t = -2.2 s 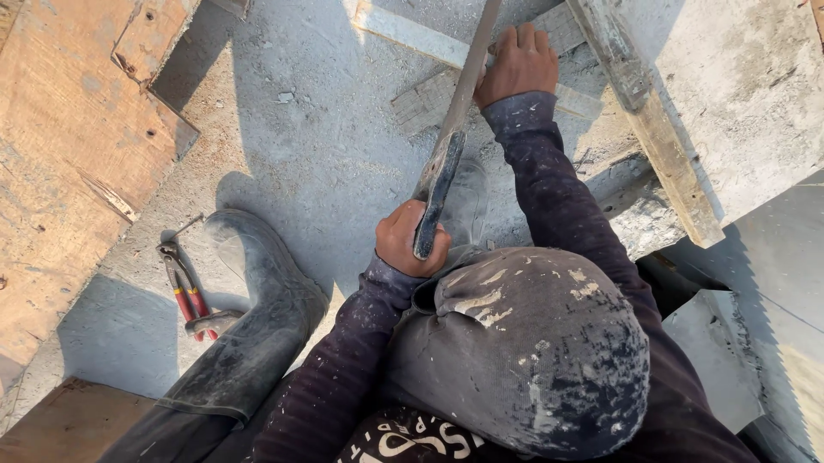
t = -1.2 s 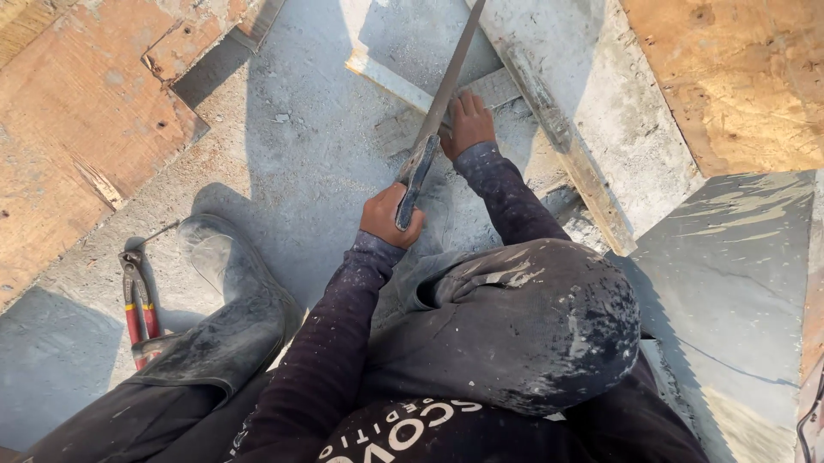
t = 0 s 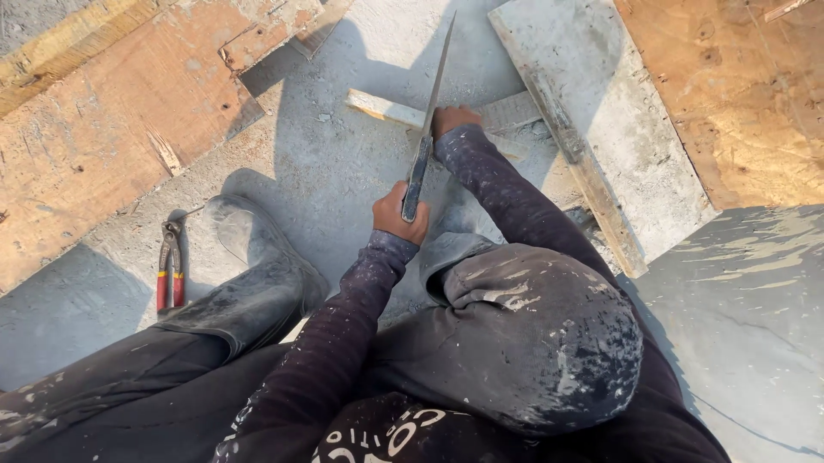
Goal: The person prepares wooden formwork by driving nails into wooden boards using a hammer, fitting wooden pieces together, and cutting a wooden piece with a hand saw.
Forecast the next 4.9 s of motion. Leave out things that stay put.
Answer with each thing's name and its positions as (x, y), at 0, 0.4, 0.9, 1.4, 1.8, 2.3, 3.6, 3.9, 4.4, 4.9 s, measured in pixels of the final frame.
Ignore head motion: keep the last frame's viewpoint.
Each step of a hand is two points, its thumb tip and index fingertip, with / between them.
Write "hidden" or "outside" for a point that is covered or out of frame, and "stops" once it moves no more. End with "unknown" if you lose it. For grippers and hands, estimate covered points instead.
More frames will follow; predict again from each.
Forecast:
hand saw with black handle: (429, 118) (432, 121) (427, 123) (429, 127) (423, 127) (447, 69) (577, 193) (572, 225) (533, 311) (456, 331)
short whitish wooden strip: (420, 120) (427, 121) (426, 120) (423, 107) (423, 103) (434, 81) (502, 294) (514, 292) (484, 320) (449, 333)
left hand: (418, 201)/(409, 201) (419, 197)/(410, 196) (416, 197)/(408, 197) (417, 196)/(411, 196) (410, 199)/(407, 195) (430, 155)/(423, 143) (478, 183)/(481, 160) (485, 226)/(476, 204) (465, 309)/(476, 303) (395, 328)/(406, 319)
right hand: (440, 137)/(439, 123) (452, 132)/(454, 130) (447, 135)/(454, 121) (452, 121)/(458, 115) (445, 122)/(456, 115) (459, 113)/(469, 100) (491, 295)/(505, 304) (503, 295)/(520, 304) (482, 320)/(488, 333) (456, 344)/(455, 351)

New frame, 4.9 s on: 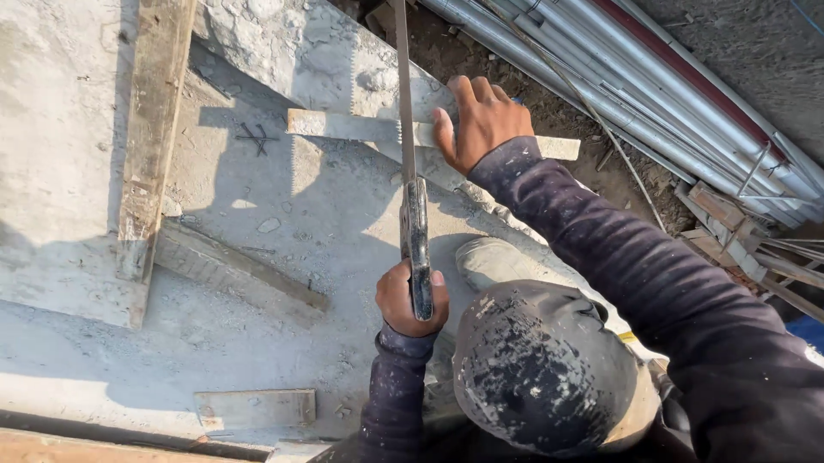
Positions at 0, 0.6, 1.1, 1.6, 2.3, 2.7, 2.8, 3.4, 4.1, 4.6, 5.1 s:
hand saw with black handle: (408, 148) (428, 153) (437, 147) (453, 134) (520, 99) (541, 76) (549, 66) (532, 113) (520, 133) (523, 103) (529, 84)
short whitish wooden strip: (429, 135) (444, 147) (443, 150) (445, 122) (490, 98) (500, 73) (507, 70) (523, 77) (517, 77) (506, 75) (503, 71)
left hand: (433, 274)/(416, 261) (438, 282)/(425, 267) (437, 277)/(424, 264) (449, 257)/(442, 246) (484, 221)/(475, 224) (507, 196)/(489, 201) (514, 189)/(497, 192) (518, 216)/(498, 223) (514, 234)/(499, 239) (516, 207)/(497, 217) (520, 202)/(499, 212)
right hand: (440, 112)/(459, 90) (461, 128)/(477, 100) (460, 134)/(473, 107) (453, 132)/(487, 76) (501, 106)/(535, 72) (515, 94)/(554, 51) (525, 88)/(558, 52) (530, 86)/(571, 53) (525, 100)/(555, 75) (518, 102)/(547, 75) (527, 90)/(545, 68)

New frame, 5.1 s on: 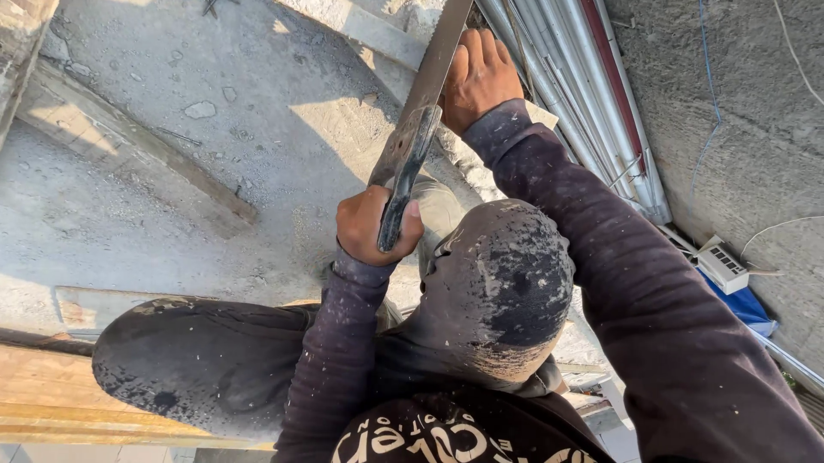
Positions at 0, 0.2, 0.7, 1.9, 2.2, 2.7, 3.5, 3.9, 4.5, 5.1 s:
hand saw with black handle: (431, 80) (409, 161) (406, 134) (369, 169) (391, 105) (379, 188) (402, 214) (399, 176) (427, 136) (422, 86)
short whitish wooden strip: (412, 54) (425, 53) (419, 55) (393, 55) (392, 45) (385, 66) (416, 99) (418, 90) (420, 123) (408, 77)
left hand: (408, 220)/(386, 228) (390, 285)/(374, 281) (401, 255)/(379, 256) (364, 298)/(351, 300) (388, 239)/(376, 243) (390, 308)/(380, 310) (413, 335)/(407, 338) (416, 288)/(396, 291) (446, 258)/(428, 250) (442, 201)/(424, 211)
right hand: (440, 82)/(460, 60) (441, 81)/(467, 57) (443, 83)/(461, 60) (423, 71)/(433, 55) (430, 70)/(441, 45) (417, 89)/(428, 63) (447, 116)/(449, 88) (457, 108)/(456, 78) (453, 129)/(454, 106) (444, 71)/(453, 55)

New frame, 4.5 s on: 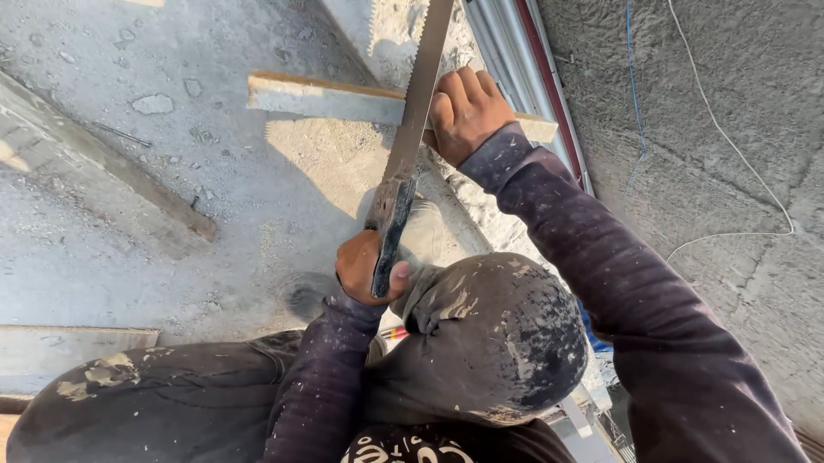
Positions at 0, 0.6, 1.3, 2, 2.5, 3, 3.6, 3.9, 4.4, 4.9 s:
hand saw with black handle: (411, 131) (421, 79) (449, 8) (592, 167) hidden outside hidden outside outside outside
short whitish wooden strip: (400, 108) (398, 51) outside outside outside (271, 25) outside outside outside outside
left hand: (408, 261)/(388, 247) (416, 206)/(394, 210) (445, 152)/(420, 160) (518, 369)/(467, 328) unknown
right hand: (431, 123)/(442, 104) (438, 60)/(451, 45) outside (491, 53)/(512, 33) outside (299, 160)/(353, 54) outside outside outside outside

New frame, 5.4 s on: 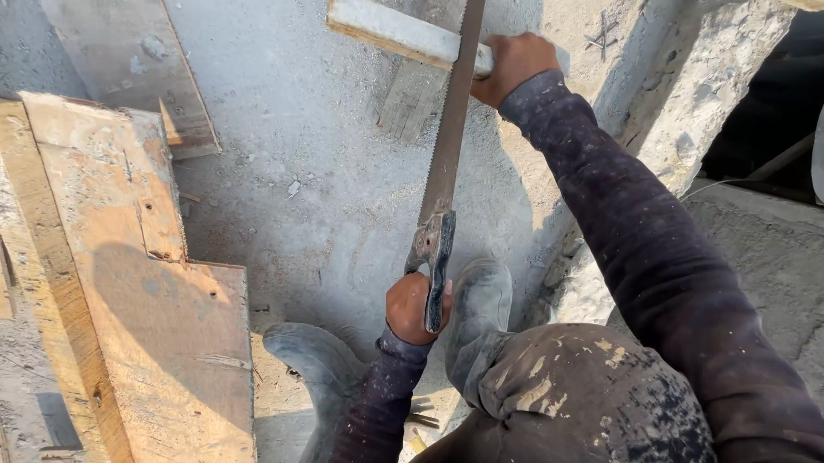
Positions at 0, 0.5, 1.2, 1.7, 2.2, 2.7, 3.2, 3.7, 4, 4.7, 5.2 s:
hand saw with black handle: (444, 167) (429, 178) (431, 191) (430, 155) (412, 120) (417, 131) (448, 179) (502, 132) (480, 161) (476, 208) (474, 199)
short whitish wooden strip: (451, 50) (430, 77) (420, 72) (433, 74) (414, 54) (402, 72) (436, 62) (477, 8) (455, 23) (433, 4) outside
left hand: (447, 283)/(434, 284) (445, 299)/(433, 302) (463, 310)/(447, 314) (463, 250)/(450, 258) (447, 234)/(431, 240) (464, 238)/(449, 246) (502, 267)/(485, 268) (550, 254)/(531, 246) (537, 259)/(516, 255) (538, 307)/(517, 302) (546, 287)/(522, 283)
right hand: (468, 76)/(487, 56) (465, 97)/(485, 63) (456, 102)/(472, 75) (449, 98)/(466, 67) (441, 90)/(463, 55) (438, 95)/(461, 62) (466, 87)/(494, 48) (512, 59)/(551, 19) (491, 63)/(525, 17) (465, 48)/(499, 3) (474, 36)/(512, 3)

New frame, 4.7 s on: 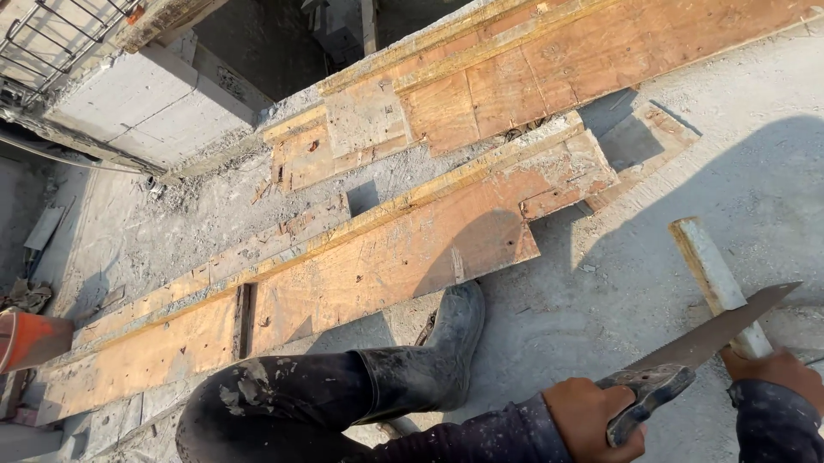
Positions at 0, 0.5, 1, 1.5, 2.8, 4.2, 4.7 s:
hand saw with black handle: (695, 347) (705, 341) (696, 335) (694, 321) (734, 277) (739, 295) (696, 311)
short whitish wooden strip: (734, 309) (740, 311) (725, 301) (705, 296) (694, 276) (706, 294) (705, 288)
left hand: (635, 437)/(610, 427) (667, 431)/(634, 422) (668, 424)/(636, 415) (659, 400)/(633, 390) (672, 352)/(647, 338) (673, 361)/(655, 354) (639, 378)/(608, 373)
right hand: (719, 345)/(772, 363) (733, 350)/(780, 374) (717, 341)/(765, 370) (698, 331)/(748, 355) (697, 319)/(730, 331) (717, 344)/(747, 345) (710, 342)/(743, 346)

